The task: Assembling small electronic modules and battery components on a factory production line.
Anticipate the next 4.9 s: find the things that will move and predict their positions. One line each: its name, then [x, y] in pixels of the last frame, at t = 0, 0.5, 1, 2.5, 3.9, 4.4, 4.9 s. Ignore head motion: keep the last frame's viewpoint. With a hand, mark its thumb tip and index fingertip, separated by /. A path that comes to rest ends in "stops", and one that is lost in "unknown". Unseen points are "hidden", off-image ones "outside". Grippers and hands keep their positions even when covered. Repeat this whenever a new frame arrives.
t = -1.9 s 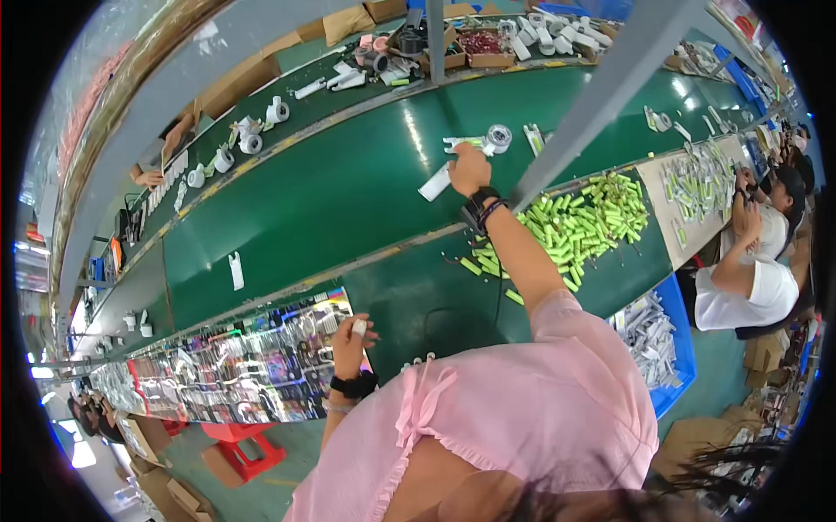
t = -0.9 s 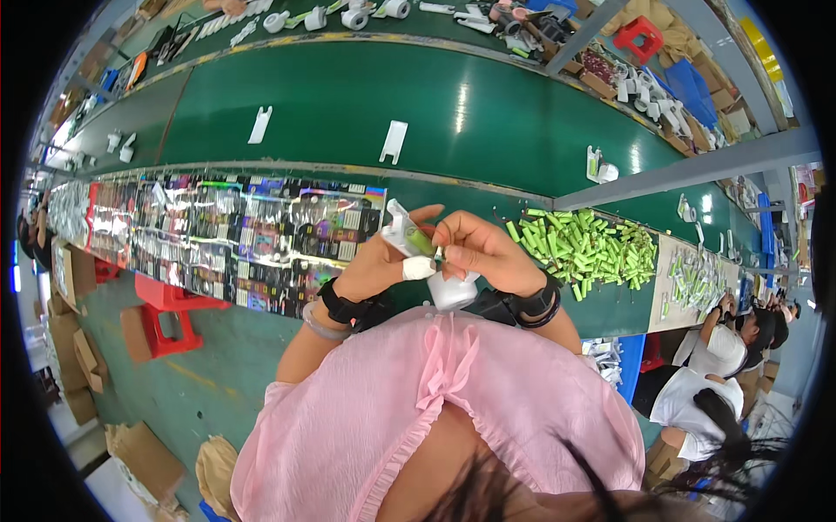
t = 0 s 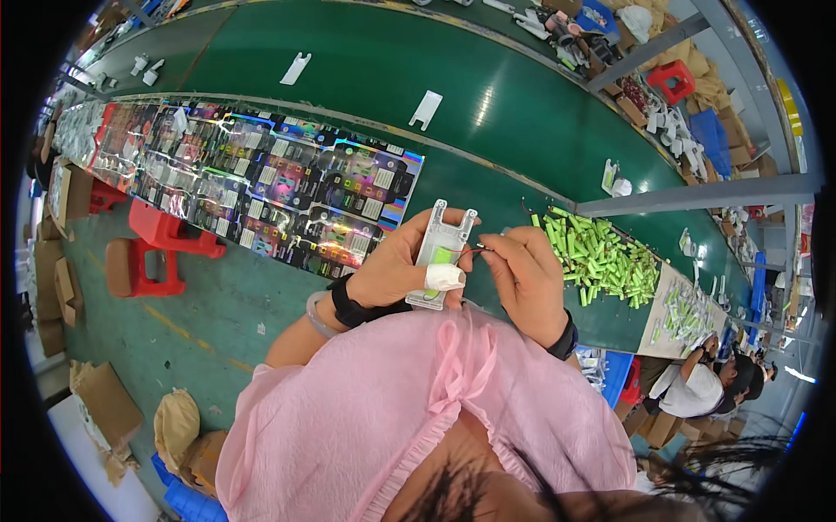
white mini fan assembly with green battery: [441, 253] [447, 235] [448, 227] [482, 230] [481, 219] [479, 206] [460, 184]
left hand: [456, 277]/[470, 219] [453, 248]/[453, 209] [452, 242]/[453, 205] [476, 245]/[476, 197] [470, 237]/[478, 200] [450, 225]/[459, 202] [443, 181]/[445, 171]
right hand: [486, 258]/[487, 241] [496, 248]/[498, 230] [494, 240]/[496, 225] [481, 245]/[495, 238] [475, 239]/[485, 227] [461, 232]/[468, 220] [484, 212]/[487, 203]

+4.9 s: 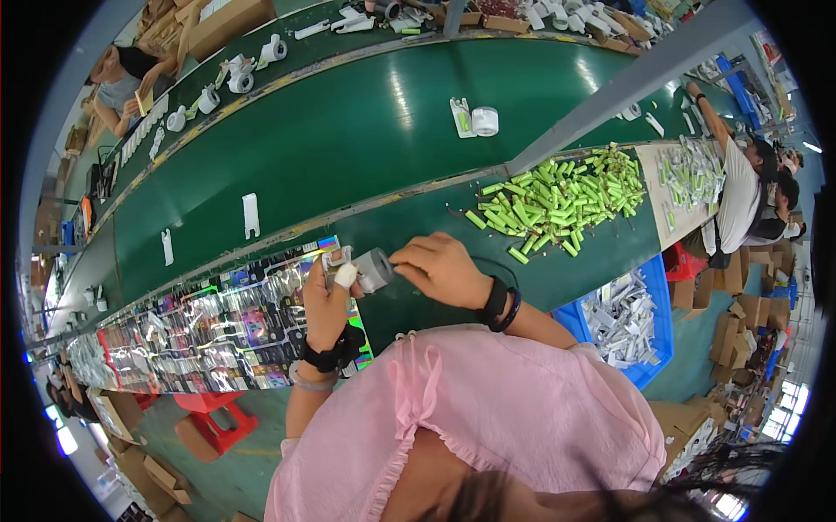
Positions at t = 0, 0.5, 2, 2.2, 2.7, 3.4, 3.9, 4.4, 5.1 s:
white mini fan assembly with green battery: [358, 271] [313, 184] [203, 296] stops
white mini fan assembly with green battery: [472, 119] [447, 105] [354, 366] [353, 362] [348, 362] [347, 354] [349, 344] stops
left hand: [349, 269]/[348, 254] [299, 198]/[297, 187] [391, 330]/[391, 288] [367, 310]/[380, 280] [386, 317]/[379, 282] [396, 328]/[384, 281] [397, 323]/[386, 276] [397, 323]/[391, 273] [401, 323]/[395, 276]
right hand: [401, 271]/[397, 263] [446, 118]/[451, 103] [418, 291]/[408, 282] [409, 292]/[398, 278] [402, 303]/[397, 299] [398, 312]/[395, 311] [405, 310]/[392, 307] [408, 309]/[393, 308] [398, 312]/[393, 309]

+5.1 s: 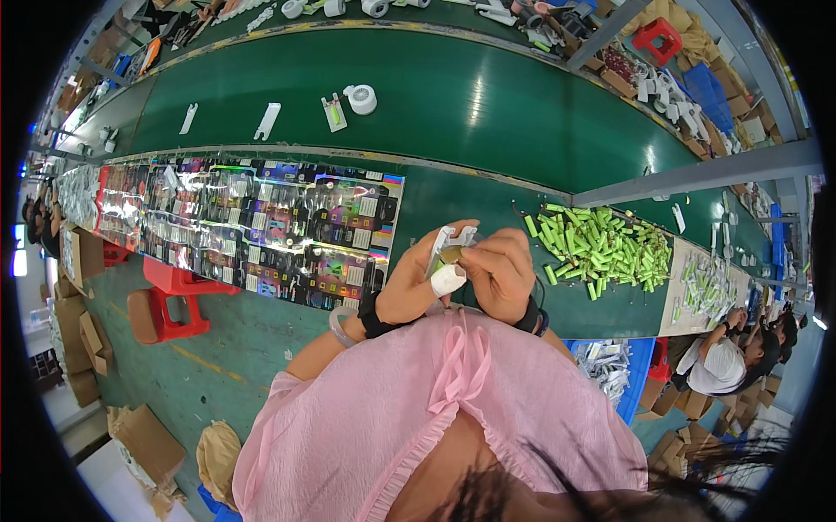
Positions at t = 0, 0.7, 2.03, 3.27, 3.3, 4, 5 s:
left hand: [461, 270]/[470, 228] [459, 262]/[467, 227] [465, 278]/[463, 222] [464, 268]/[459, 218] [464, 269]/[460, 219] [455, 254]/[461, 229] [465, 291]/[463, 236]
right hand: [458, 261]/[464, 252] [460, 260]/[464, 253] [458, 262]/[461, 255] [461, 260]/[462, 250] [461, 260]/[461, 250] [458, 261]/[460, 254] [463, 279]/[465, 271]

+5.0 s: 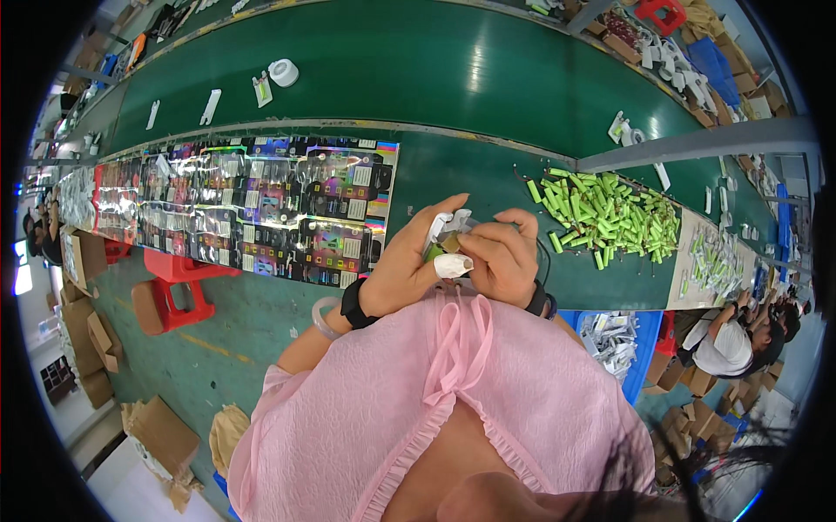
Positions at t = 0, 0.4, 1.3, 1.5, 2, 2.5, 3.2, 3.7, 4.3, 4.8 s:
white mini fan assembly with green battery: [448, 234] [446, 238] [436, 233] [434, 219] [378, 147] [400, 97] stops
left hand: [463, 260]/[459, 201] [462, 263]/[459, 198] [437, 218]/[455, 207] [440, 204]/[456, 196] [374, 121]/[378, 113] [364, 122]/[381, 116] [405, 202]/[415, 193] [481, 242]/[495, 236] [596, 321]/[602, 312] [618, 324]/[608, 307]
right hand: [461, 247]/[461, 238] [462, 251]/[460, 241] [453, 237]/[451, 227] [454, 235]/[453, 218] [449, 233]/[449, 221] [465, 194]/[468, 186] [446, 253]/[452, 239] [547, 380]/[555, 367] [584, 415]/[586, 409] [601, 376]/[587, 382]

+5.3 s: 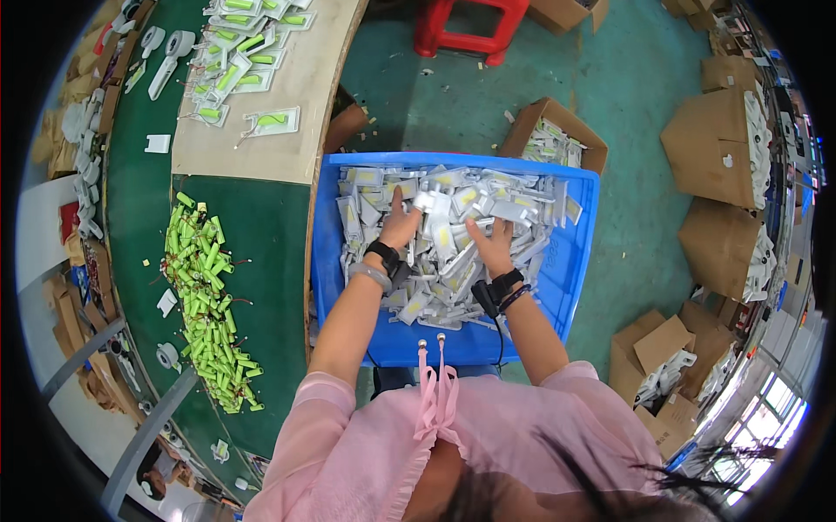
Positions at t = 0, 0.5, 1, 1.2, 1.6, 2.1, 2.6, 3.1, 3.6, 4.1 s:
bunch of white plastic housings: [445, 224] [445, 226] [446, 222] [453, 222] [473, 249] [471, 282] [273, 442] [268, 445] [275, 437] [275, 437]
left hand: [421, 200]/[394, 187] [421, 202]/[399, 190] [431, 209]/[420, 198] [437, 217]/[437, 212] [471, 247]/[451, 222] [464, 310]/[441, 252] [269, 466]/[236, 436] [257, 463]/[251, 444] [283, 458]/[263, 454] [283, 471]/[267, 468]
right hand: [466, 223]/[496, 207] [469, 221]/[499, 212] [463, 226]/[495, 211] [462, 231]/[489, 210] [487, 244]/[490, 222] [484, 269]/[485, 230] [266, 433]/[236, 412] [259, 442]/[251, 425] [264, 429]/[253, 420] [248, 440]/[247, 430]

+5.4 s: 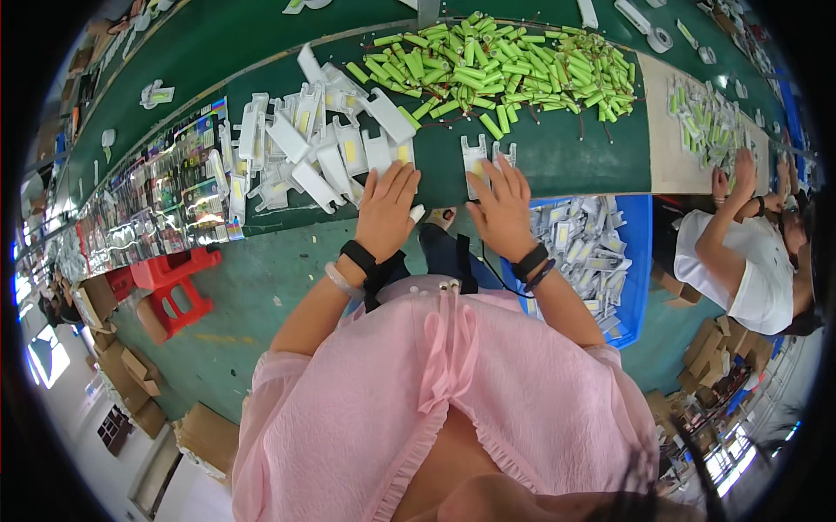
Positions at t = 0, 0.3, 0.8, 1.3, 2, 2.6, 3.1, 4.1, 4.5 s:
white plastic housing with yellow strip: [504, 157] [504, 174] [504, 174] [504, 174] [504, 174] [504, 174] [507, 174] [508, 177] [497, 182]
white plastic housing with yellow strip: [402, 151] [400, 159] [423, 182] [432, 171] [445, 156] [459, 171] [459, 171] hidden hidden
white plastic housing with yellow strip: [388, 115] [388, 115] [388, 115] [388, 115] [410, 167] [434, 161] stops
white plastic housing with yellow strip: [376, 150] [376, 150] [371, 147] [384, 146] [394, 173] [402, 163] [409, 154] [412, 172] [412, 172]
white plastic housing with yellow strip: [350, 146] [350, 146] [350, 146] [350, 146] [350, 146] [385, 161] [385, 154] [389, 170] [389, 170]
left hand: [413, 211]/[416, 172] [380, 196]/[385, 158] [382, 188]/[392, 172] [388, 186]/[387, 160] [388, 213]/[392, 173] [390, 216]/[390, 184] [426, 209]/[428, 171] [491, 193]/[503, 137] [484, 195]/[496, 139]
right hand: [474, 206]/[467, 176] [420, 204]/[405, 178] [427, 212]/[416, 205] [436, 161]/[452, 154] [428, 191]/[428, 181] [416, 207]/[401, 183] [519, 182]/[523, 174] [515, 171]/[516, 166] [500, 171]/[504, 167]

